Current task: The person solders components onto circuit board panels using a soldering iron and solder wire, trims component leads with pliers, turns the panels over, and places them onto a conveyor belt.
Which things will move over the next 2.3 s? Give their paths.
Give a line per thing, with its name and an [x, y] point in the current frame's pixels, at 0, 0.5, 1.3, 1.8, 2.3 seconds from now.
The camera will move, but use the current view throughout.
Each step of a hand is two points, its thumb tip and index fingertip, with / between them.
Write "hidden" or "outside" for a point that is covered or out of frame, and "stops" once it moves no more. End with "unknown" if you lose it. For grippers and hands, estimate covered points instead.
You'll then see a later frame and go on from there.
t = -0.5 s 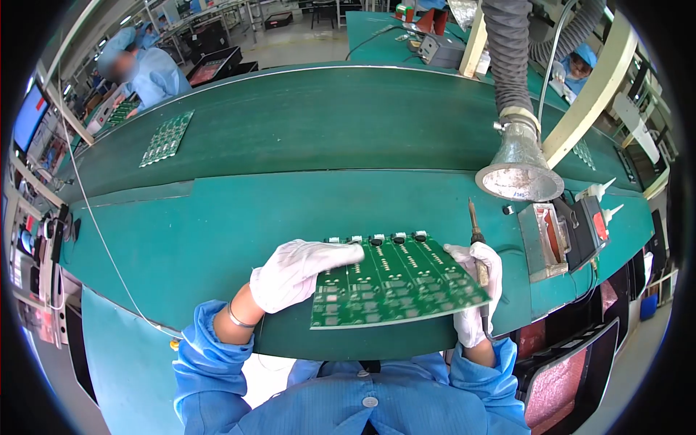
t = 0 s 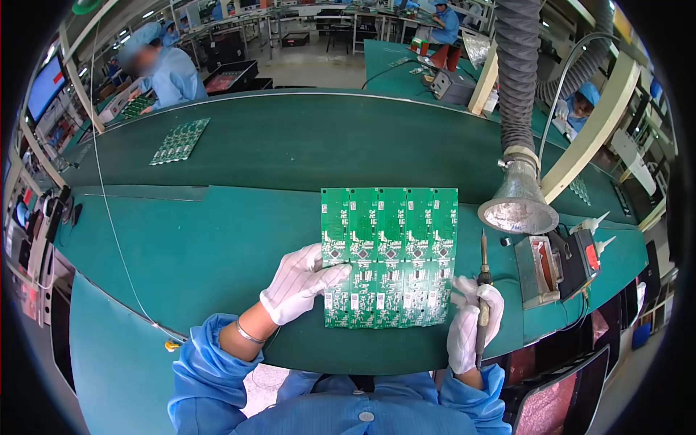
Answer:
right hand: [473, 311]/[483, 288] [468, 313]/[480, 285] [464, 306]/[475, 279] stops

